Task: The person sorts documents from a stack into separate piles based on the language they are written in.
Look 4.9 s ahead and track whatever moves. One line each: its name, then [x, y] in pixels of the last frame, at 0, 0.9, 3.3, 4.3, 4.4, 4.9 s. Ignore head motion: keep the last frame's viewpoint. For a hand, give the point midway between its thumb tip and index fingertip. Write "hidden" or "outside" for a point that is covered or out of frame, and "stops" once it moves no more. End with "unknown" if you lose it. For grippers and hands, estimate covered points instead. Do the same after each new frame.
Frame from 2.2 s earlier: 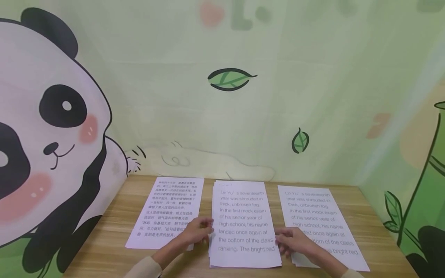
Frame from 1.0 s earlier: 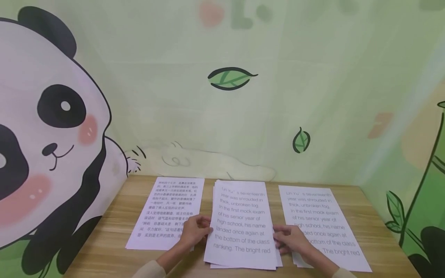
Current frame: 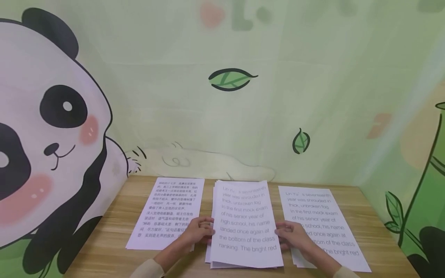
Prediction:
white sheet with English text: [245, 222] [253, 214] [322, 226] stops
left hand: [213, 220] [219, 217] [285, 224] [251, 218] [244, 217] [215, 215]
right hand: [269, 221] [278, 215] unknown

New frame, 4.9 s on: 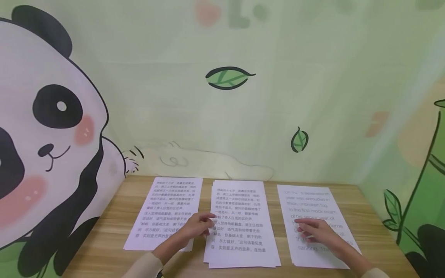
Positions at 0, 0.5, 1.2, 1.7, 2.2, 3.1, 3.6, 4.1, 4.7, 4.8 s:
white sheet with Chinese text: [242, 222] [242, 222] [243, 222] [242, 222] [240, 224] [243, 225] [243, 218] [232, 212] [219, 210] [216, 209]
left hand: [213, 214] [210, 218] [210, 218] [210, 218] [209, 222] [214, 222] [210, 219] [199, 213] [186, 210] [184, 210]
right hand: [289, 217] [274, 220] [266, 224] [267, 220] [267, 226] [269, 221] [268, 220] [259, 216] [246, 213] [243, 212]

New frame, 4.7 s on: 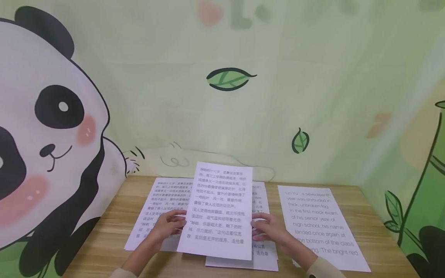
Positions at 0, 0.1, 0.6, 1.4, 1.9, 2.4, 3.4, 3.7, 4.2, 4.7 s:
white sheet with Chinese text: [220, 210] [217, 209] [199, 209] [170, 211] stops
white sheet with Chinese text: [256, 229] [256, 229] [256, 229] [256, 229] [256, 229] [256, 229] [240, 226] stops
left hand: [187, 211] [185, 210] [168, 209] [143, 212] [140, 211] [162, 210] [211, 231] [211, 225] [210, 225] [206, 227]
right hand: [247, 213] [244, 213] [226, 209] [199, 208] [194, 215] [216, 218] [265, 228] stops

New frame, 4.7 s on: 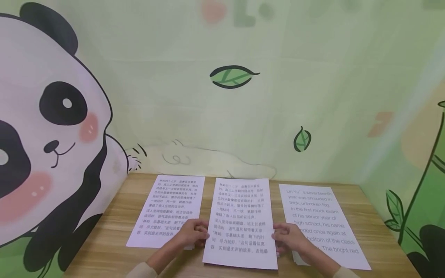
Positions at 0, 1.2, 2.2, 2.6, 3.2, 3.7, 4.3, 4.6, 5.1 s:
white sheet with Chinese text: [241, 222] [216, 208] [179, 212] [174, 211] stops
left hand: [208, 224] [183, 213] [149, 211] [144, 211] [165, 208] [206, 225] [214, 223] stops
right hand: [265, 224] [242, 213] [206, 213] [201, 213] [235, 213] [271, 216] [268, 219] stops

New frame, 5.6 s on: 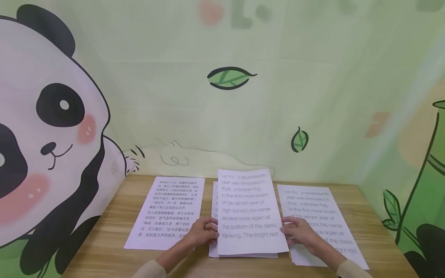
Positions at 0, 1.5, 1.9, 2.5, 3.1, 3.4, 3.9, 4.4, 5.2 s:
white sheet with English text: [250, 212] [316, 222] stops
left hand: [217, 222] [280, 228] [281, 227] [262, 217] [216, 217] [210, 221] stops

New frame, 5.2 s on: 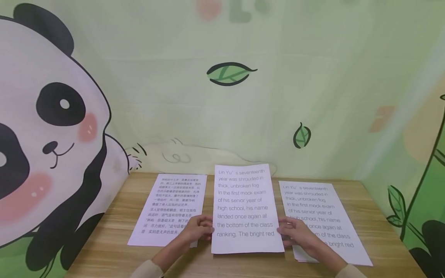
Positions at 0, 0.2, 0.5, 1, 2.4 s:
white sheet with English text: [245, 208] [247, 208] [252, 207] [272, 207] [324, 222]
left hand: [212, 218] [214, 219] [219, 219] [237, 217] [286, 223]
right hand: [270, 218] [271, 218] [277, 217] [297, 216] unknown

